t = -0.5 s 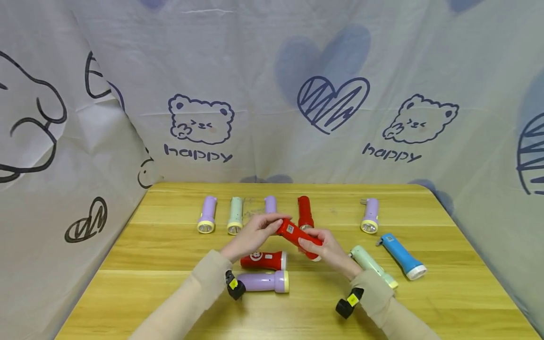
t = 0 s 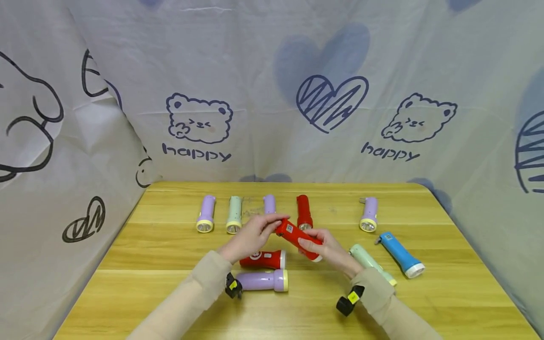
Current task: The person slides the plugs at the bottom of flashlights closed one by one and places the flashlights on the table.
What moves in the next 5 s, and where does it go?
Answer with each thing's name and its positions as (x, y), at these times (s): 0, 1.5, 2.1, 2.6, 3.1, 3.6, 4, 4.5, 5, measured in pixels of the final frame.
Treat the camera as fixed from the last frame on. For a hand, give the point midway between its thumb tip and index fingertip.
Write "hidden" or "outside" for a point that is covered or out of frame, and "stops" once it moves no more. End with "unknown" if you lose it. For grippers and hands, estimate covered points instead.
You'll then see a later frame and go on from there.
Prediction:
red flashlight with white rim: (299, 239) (300, 238) (298, 244) (298, 248) (301, 243) (310, 221) (324, 206) (330, 201) (331, 206)
left hand: (284, 218) (283, 220) (283, 220) (284, 222) (282, 217) (278, 218) (276, 224) stops
right hand: (294, 236) (295, 237) (298, 246) (300, 252) (304, 247) (309, 228) (318, 211) (323, 204) (326, 210)

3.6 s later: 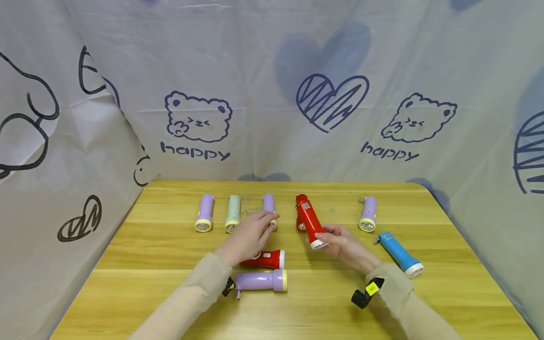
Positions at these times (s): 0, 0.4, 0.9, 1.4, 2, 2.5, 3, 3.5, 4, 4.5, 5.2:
red flashlight with white rim: (310, 221) (324, 205) (330, 201) (331, 206) (332, 210) (336, 211) stops
left hand: (278, 218) (276, 223) (276, 226) (278, 226) (279, 226) (280, 226) (282, 231) (282, 246) (257, 249) (252, 254) (252, 253)
right hand: (309, 228) (317, 211) (322, 204) (325, 210) (330, 209) (332, 214) (334, 206) (326, 209) (301, 227) (293, 231) (291, 235)

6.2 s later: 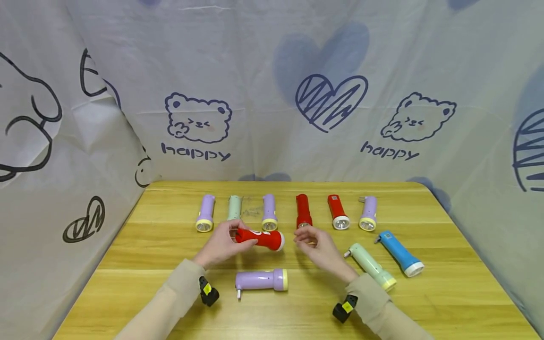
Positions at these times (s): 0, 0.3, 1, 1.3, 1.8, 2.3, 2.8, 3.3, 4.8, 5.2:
red flashlight with white rim: (259, 239) (256, 229) (244, 227) (241, 230) (244, 232) (245, 235) (257, 233) (265, 229) stops
left hand: (253, 236) (248, 226) (239, 204) (241, 204) (252, 212) (259, 225) (267, 225) (270, 222) (272, 229) (273, 227)
right hand: (293, 236) (292, 235) (293, 235) (293, 233) (294, 233) (293, 218) (279, 212) (269, 213) (279, 216) (281, 215)

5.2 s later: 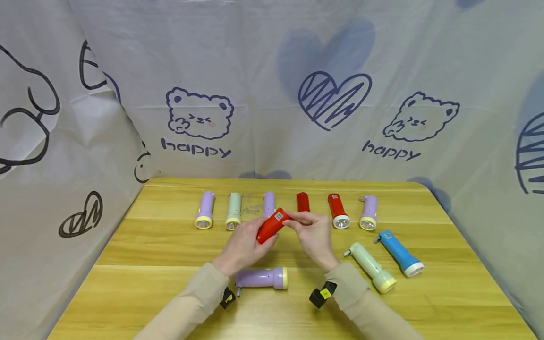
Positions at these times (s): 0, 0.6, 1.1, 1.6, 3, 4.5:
red flashlight with white rim: (269, 228) (261, 229) (257, 233) (257, 236) (212, 246) (189, 263)
left hand: (273, 226) (271, 224) (269, 228) (270, 234) (222, 241) (195, 235)
right hand: (282, 214) (279, 213) (278, 217) (280, 220) (276, 226) (279, 232)

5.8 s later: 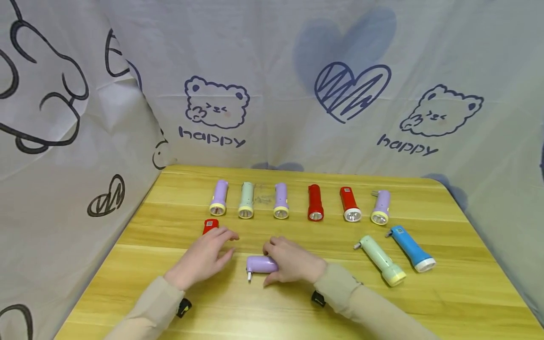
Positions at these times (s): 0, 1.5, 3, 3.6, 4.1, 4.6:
purple flashlight with yellow rim: (269, 265) (287, 223) (287, 231) stops
left hand: (238, 241) (248, 206) (278, 212) stops
right hand: (262, 265) (276, 222) (278, 227) stops

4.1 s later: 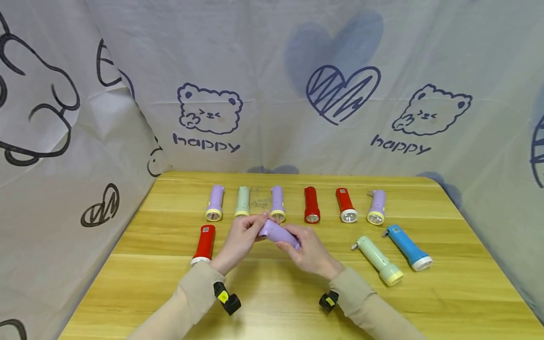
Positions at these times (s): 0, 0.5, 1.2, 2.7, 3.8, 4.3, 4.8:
red flashlight with white rim: (204, 245) (204, 245) (204, 245) (204, 245) (204, 245) (204, 245) (215, 245)
purple flashlight with yellow rim: (281, 234) (282, 234) (281, 237) (266, 259) (236, 242) (236, 246) (239, 248)
left hand: (271, 216) (270, 216) (270, 221) (267, 224) (211, 216) (210, 230) (214, 237)
right hand: (273, 234) (276, 233) (272, 235) (264, 258) (234, 244) (236, 248) (239, 243)

